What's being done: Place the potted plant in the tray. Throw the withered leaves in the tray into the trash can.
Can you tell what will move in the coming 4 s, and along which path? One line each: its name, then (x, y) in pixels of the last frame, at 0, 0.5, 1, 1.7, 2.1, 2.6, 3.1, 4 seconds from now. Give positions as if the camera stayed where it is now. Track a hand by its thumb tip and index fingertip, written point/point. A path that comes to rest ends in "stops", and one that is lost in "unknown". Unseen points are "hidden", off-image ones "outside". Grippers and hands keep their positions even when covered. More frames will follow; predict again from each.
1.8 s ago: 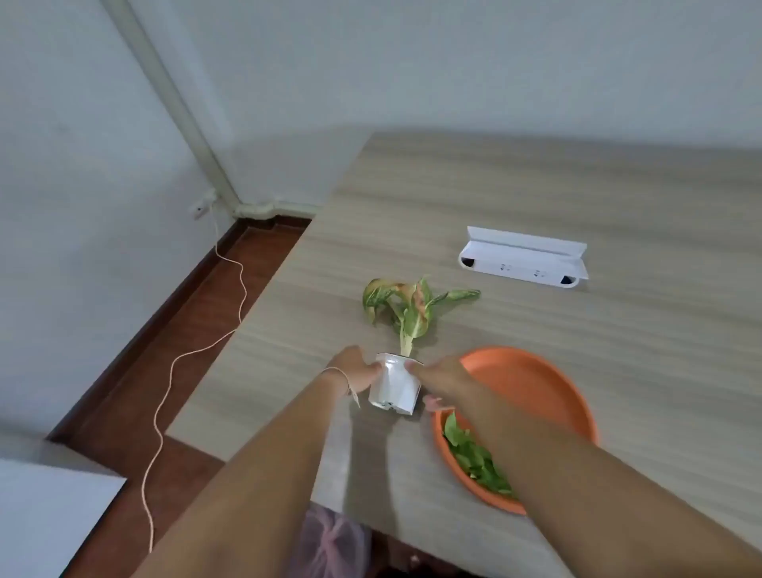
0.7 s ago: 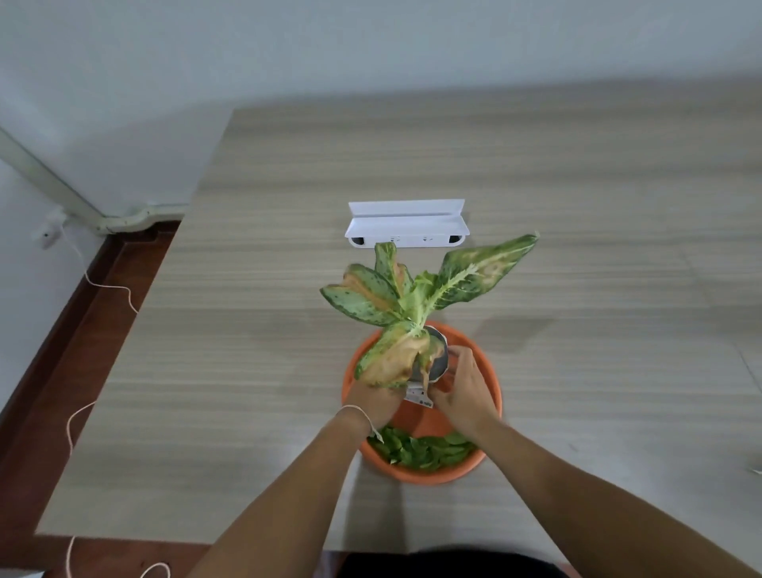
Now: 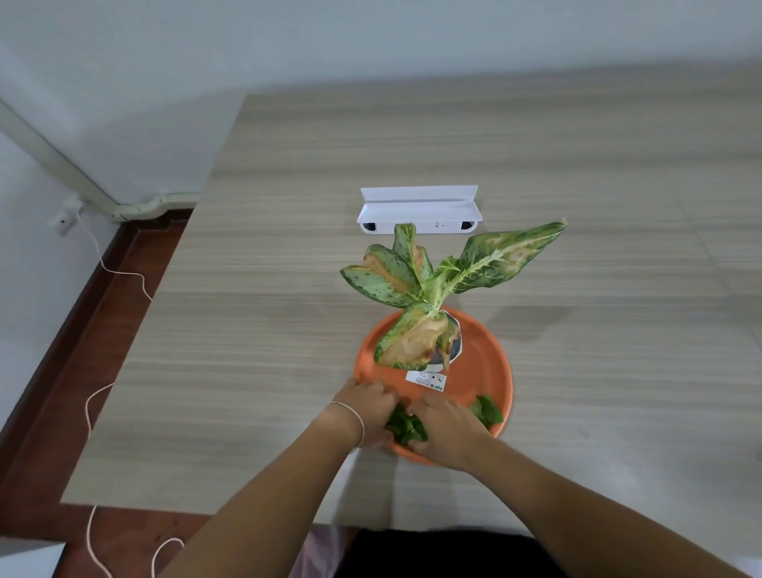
bunch of loose green leaves: (406, 425) (410, 422) (419, 392) (345, 394) (222, 532) (283, 533) (309, 534) (303, 533)
left hand: (387, 435)/(392, 402) (390, 409)/(393, 408) (399, 398)/(405, 395) (311, 436)/(312, 437) outside outside (267, 571)/(266, 576) outside
right hand: (410, 440)/(411, 415) (422, 423)/(413, 425) (437, 396)/(428, 390) (344, 421)/(336, 414) outside (261, 558)/(264, 556) (277, 564)/(279, 544) (238, 576)/(244, 555)

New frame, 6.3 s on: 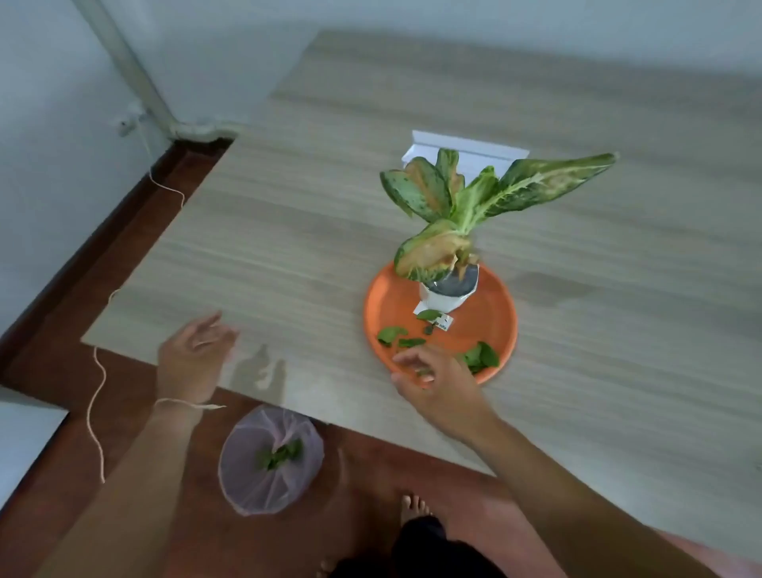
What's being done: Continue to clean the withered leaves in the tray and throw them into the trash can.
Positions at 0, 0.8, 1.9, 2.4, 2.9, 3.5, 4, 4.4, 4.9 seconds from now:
bunch of loose green leaves: (476, 356) (440, 355) (309, 340) (134, 476) (245, 469) (244, 469) hidden hidden hidden
small bunch of green leaf scraps: hidden hidden (399, 350) (399, 350) (399, 350) (399, 350) (399, 350) (399, 350) (426, 339)
left hand: (233, 338)/(221, 324) (425, 369)/(421, 336) (305, 334)/(303, 327) (162, 464)/(158, 461) (243, 475)/(242, 480) (235, 480)/(244, 476) (160, 437)/(175, 435) (359, 357)/(364, 347) (427, 359)/(427, 317)
right hand: (394, 377)/(392, 364) (449, 366)/(450, 354) (344, 336)/(337, 331) (167, 460)/(167, 454) (261, 461)/(268, 465) (265, 467)/(259, 461) (213, 461)/(204, 448) (416, 358)/(415, 344) (446, 374)/(431, 317)

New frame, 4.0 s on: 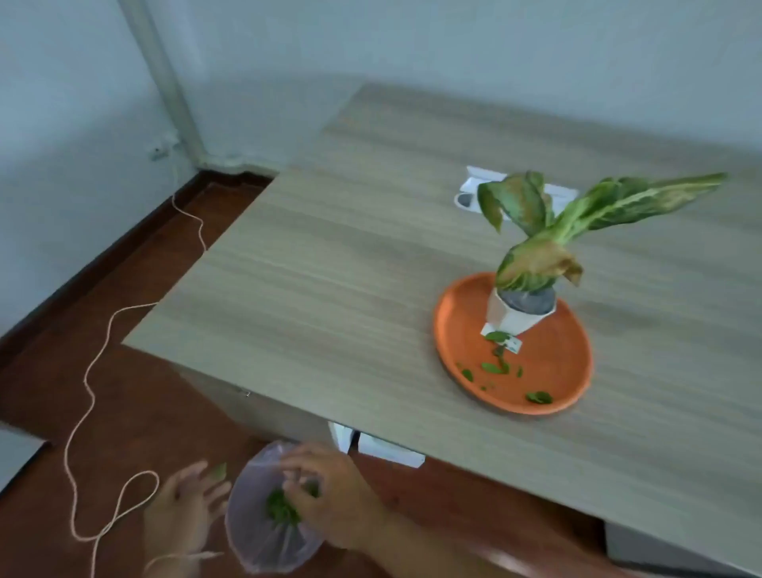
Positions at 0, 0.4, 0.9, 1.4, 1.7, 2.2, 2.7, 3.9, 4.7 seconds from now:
small bunch of green leaf scraps: (498, 364) (498, 364) (517, 360) (522, 370) (526, 376) (520, 378) (518, 384) (363, 400) (255, 491)
left hand: (213, 455)/(229, 455) (471, 367)/(475, 357) (520, 382)/(512, 338) (517, 381)/(507, 369) (508, 365)/(508, 350) (506, 377)/(510, 366) (500, 370)/(504, 376) (314, 419)/(317, 409) (239, 526)/(241, 520)
right hand: (290, 483)/(276, 468) (527, 374)/(521, 361) (540, 400)/(516, 338) (540, 391)/(519, 376) (540, 379)/(532, 365) (527, 379)/(518, 373) (536, 390)/(512, 385) (368, 398)/(370, 394) (261, 494)/(263, 489)

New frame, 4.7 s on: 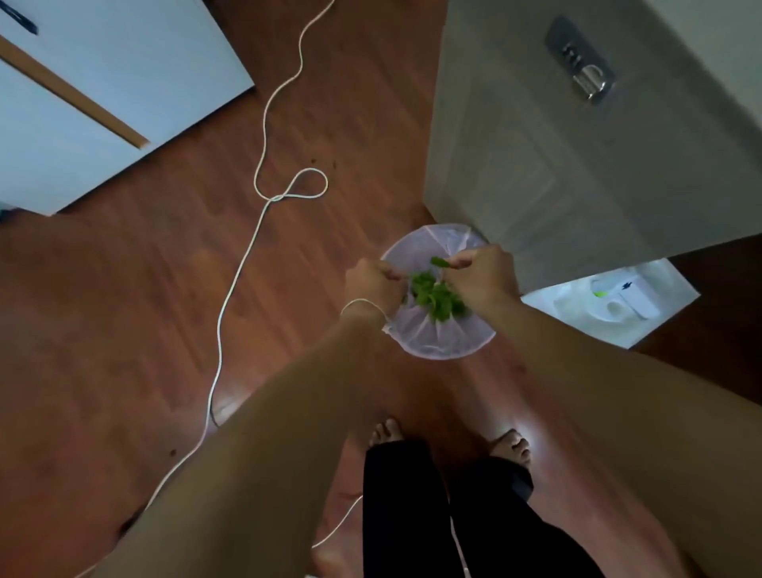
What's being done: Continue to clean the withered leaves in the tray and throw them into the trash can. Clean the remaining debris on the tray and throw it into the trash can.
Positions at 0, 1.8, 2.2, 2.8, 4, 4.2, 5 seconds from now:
left hand: (403, 287)/(406, 282) (425, 291)/(422, 281) unknown
right hand: (442, 271)/(444, 268) (477, 322)/(469, 326) unknown

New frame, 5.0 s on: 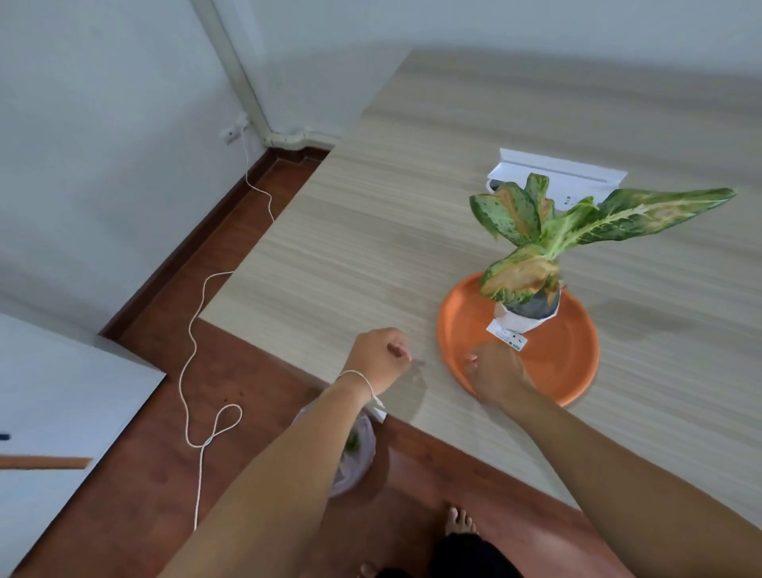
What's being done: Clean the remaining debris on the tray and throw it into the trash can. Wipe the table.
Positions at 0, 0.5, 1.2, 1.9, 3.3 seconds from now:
left hand: (403, 357)/(408, 350) (256, 448)/(262, 443) (249, 486)/(255, 481) (261, 427)/(263, 405) (406, 383)/(406, 322)
right hand: (473, 368)/(466, 376) (284, 427)/(289, 433) (316, 438)/(321, 443) (367, 431)/(350, 432) (564, 455)/(622, 392)

